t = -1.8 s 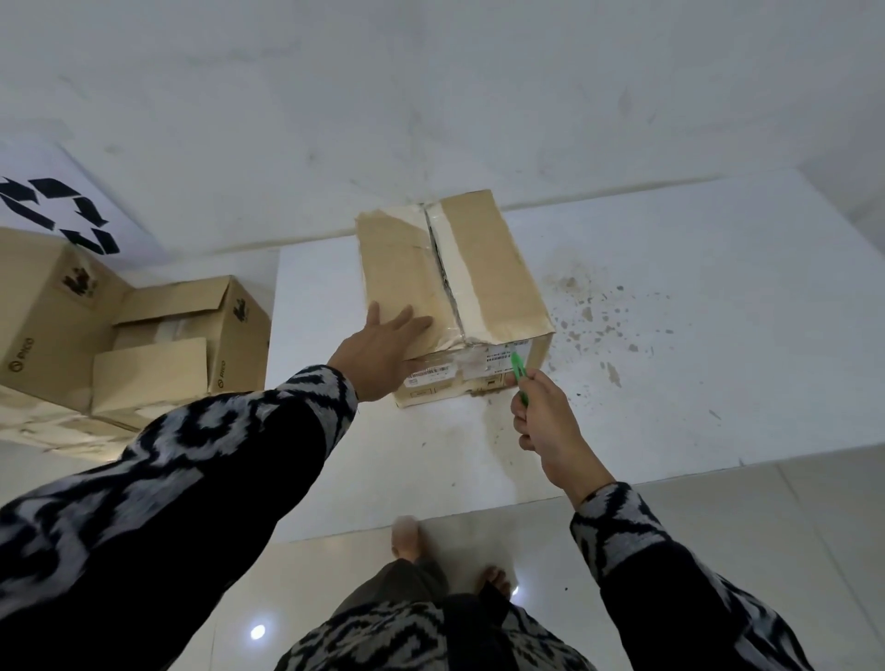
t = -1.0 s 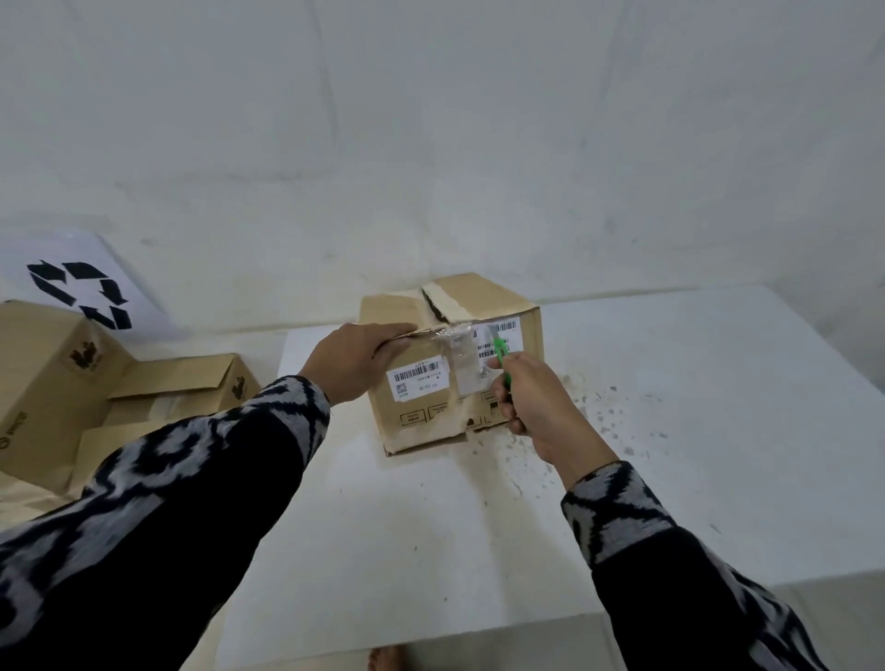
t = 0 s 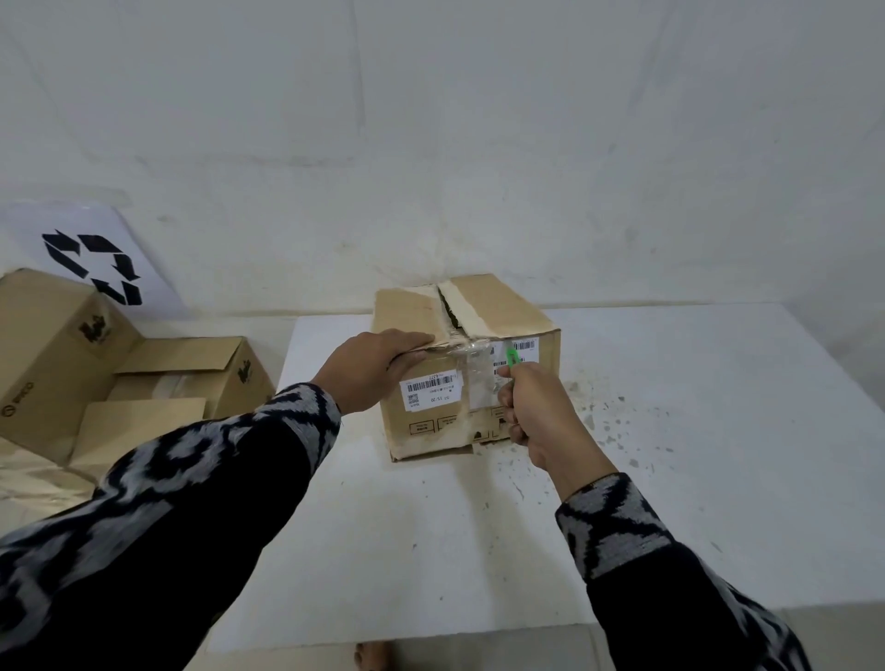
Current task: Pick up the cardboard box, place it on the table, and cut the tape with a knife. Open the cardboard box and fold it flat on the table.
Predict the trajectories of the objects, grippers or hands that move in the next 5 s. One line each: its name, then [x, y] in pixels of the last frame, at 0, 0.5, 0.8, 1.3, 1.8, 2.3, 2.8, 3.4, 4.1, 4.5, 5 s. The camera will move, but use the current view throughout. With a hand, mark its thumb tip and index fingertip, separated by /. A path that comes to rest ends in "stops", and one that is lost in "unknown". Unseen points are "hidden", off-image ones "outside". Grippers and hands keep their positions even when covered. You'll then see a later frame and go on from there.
cardboard box with white shipping labels: [465, 362] [466, 365] [468, 368] [471, 368] [461, 383] [466, 390] [473, 388] [475, 365] [451, 328] [442, 329] [438, 337]
green utility knife: [512, 358] [499, 367] [500, 374] [507, 401] [535, 418] [593, 480] [609, 489] [629, 519] stops
left hand: [417, 346]/[429, 333] [419, 357]/[430, 344] [428, 377]/[434, 361] [431, 382]/[445, 361] [419, 445]/[429, 410] [359, 422]/[350, 413] [385, 430]/[387, 412] [389, 403]/[379, 396] [358, 330]/[349, 325] [398, 319]/[397, 300] [415, 392]/[397, 388]
right hand: [520, 382]/[495, 372] [509, 391]/[485, 381] [513, 394]/[488, 390] [516, 417]/[492, 419] [514, 436]/[527, 406] [599, 430]/[578, 450] [636, 473]/[668, 480] [460, 341]/[451, 350] [536, 315]/[547, 312] [436, 326]/[477, 288] [438, 338]/[490, 286]

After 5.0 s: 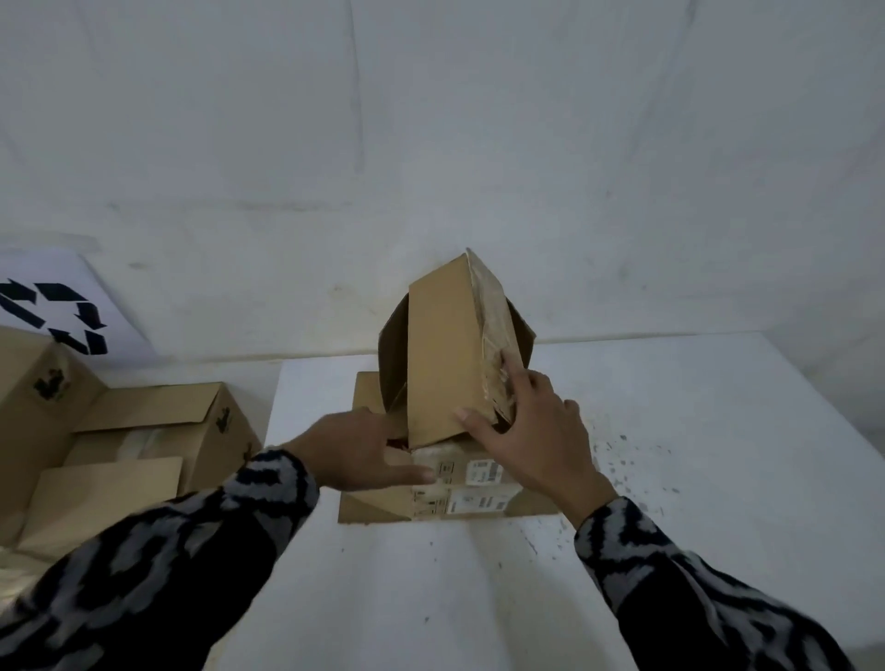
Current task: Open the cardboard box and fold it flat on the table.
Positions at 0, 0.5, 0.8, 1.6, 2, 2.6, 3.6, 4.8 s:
cardboard box with white shipping labels: [456, 401] [454, 422] [472, 500] [445, 559] [437, 538] [487, 482] [806, 467] [805, 455]
left hand: [436, 464]/[410, 454] [432, 444]/[416, 416] [436, 512]/[415, 504] [404, 574]/[329, 517] [361, 591]/[305, 599] [406, 491]/[401, 486] [700, 503]/[683, 493] [695, 520]/[688, 516]
right hand: [462, 407]/[509, 344] [476, 413]/[514, 341] [496, 504]/[537, 405] [492, 581]/[502, 509] [520, 569]/[577, 560] [583, 501]/[572, 478] outside [782, 514]/[767, 504]

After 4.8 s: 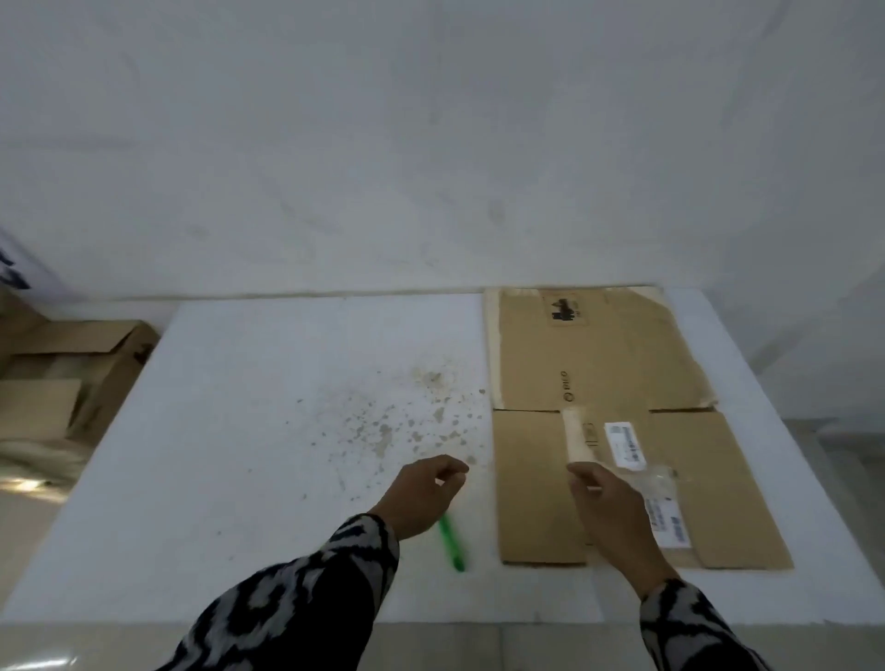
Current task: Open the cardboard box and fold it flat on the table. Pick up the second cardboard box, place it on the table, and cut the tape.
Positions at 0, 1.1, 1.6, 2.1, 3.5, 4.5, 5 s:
cardboard box with pale taped seam: [17, 315] [17, 315] [17, 315] [12, 360] outside [354, 340] [330, 345]
left hand: [462, 472]/[468, 469] outside outside outside outside [213, 330]/[254, 331] [213, 356]/[223, 359]
right hand: [571, 477]/[565, 466] outside outside outside outside [278, 345]/[310, 320] [198, 351]/[248, 333]

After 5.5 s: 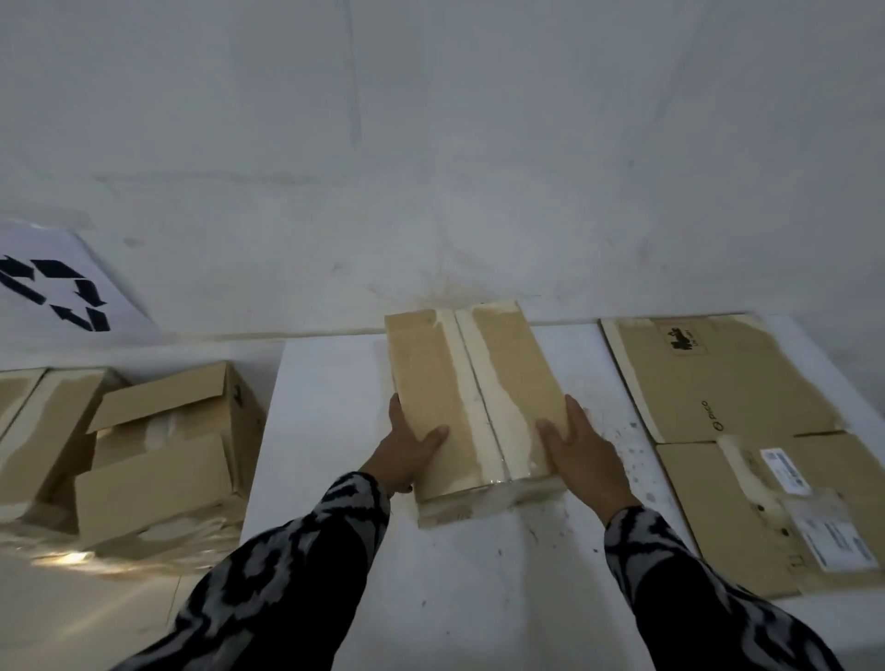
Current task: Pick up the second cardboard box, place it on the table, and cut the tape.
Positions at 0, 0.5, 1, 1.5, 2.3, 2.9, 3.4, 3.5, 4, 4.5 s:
green utility knife: [638, 551] [638, 551] [645, 503] [525, 405] [479, 372] stops
cardboard box with pale taped seam: [473, 410] [492, 435] [491, 472] stops
left hand: [447, 418]/[401, 390] [469, 466]/[450, 426] [490, 514]/[456, 463] [460, 376]/[452, 358] [451, 375]/[453, 356] stops
right hand: [542, 418]/[568, 398] [653, 509]/[646, 508] [652, 518]/[647, 515] [538, 417]/[523, 377] [483, 381]/[478, 348] [468, 380]/[479, 348] [462, 372]/[477, 348] [465, 376]/[477, 349] [474, 391]/[482, 353] [472, 393]/[481, 358]

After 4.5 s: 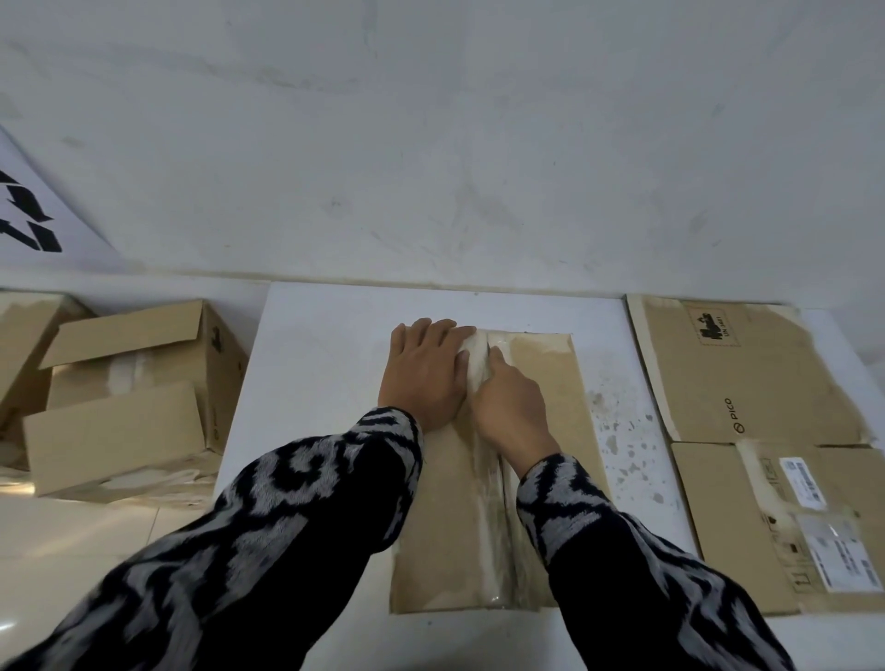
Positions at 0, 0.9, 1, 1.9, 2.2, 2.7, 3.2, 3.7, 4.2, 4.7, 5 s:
green utility knife: [489, 354] [500, 389] [498, 389] [502, 400] [503, 406] [505, 434] [508, 448] [511, 496] [519, 515] [526, 578] [532, 615]
left hand: [459, 351]/[463, 329] [459, 352]/[465, 330] [458, 352]/[465, 330] [458, 350]/[465, 329] [457, 351]/[465, 329] [457, 351]/[465, 329] [457, 352]/[464, 331] [457, 351]/[466, 328] [472, 504]/[467, 451] stops
right hand: [484, 378]/[498, 336] [506, 397]/[499, 361] [508, 398]/[499, 364] [515, 411]/[494, 380] [522, 421]/[498, 397] [522, 443]/[500, 430] [528, 454]/[506, 437] [533, 500]/[505, 471] [530, 511]/[505, 464] [545, 577]/[518, 545] [551, 609]/[524, 581]

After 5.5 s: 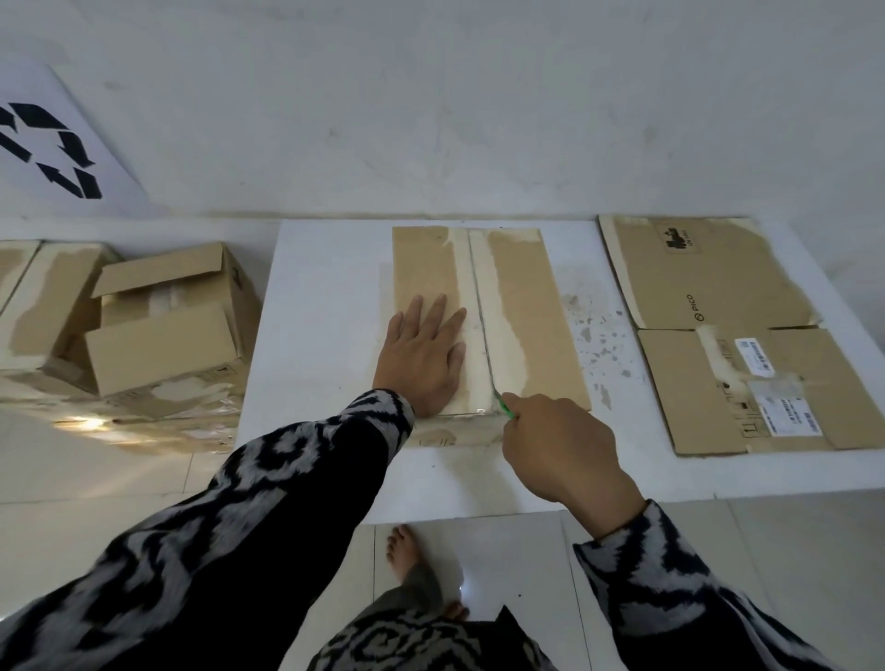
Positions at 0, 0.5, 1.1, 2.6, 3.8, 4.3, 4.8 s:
green utility knife: [503, 405] [508, 421] [559, 452] [507, 434] [555, 461] [538, 454] [522, 435]
left hand: [456, 341]/[457, 305] [456, 341]/[457, 307] [458, 421]/[456, 350] [449, 409]/[441, 376] [472, 411]/[462, 357] [467, 405]/[466, 360] [465, 407]/[464, 365]
right hand: [521, 412]/[498, 385] [527, 429]/[504, 394] [565, 470]/[548, 421] [523, 453]/[511, 413] [571, 473]/[553, 445] [556, 467]/[530, 456] [542, 451]/[520, 422]

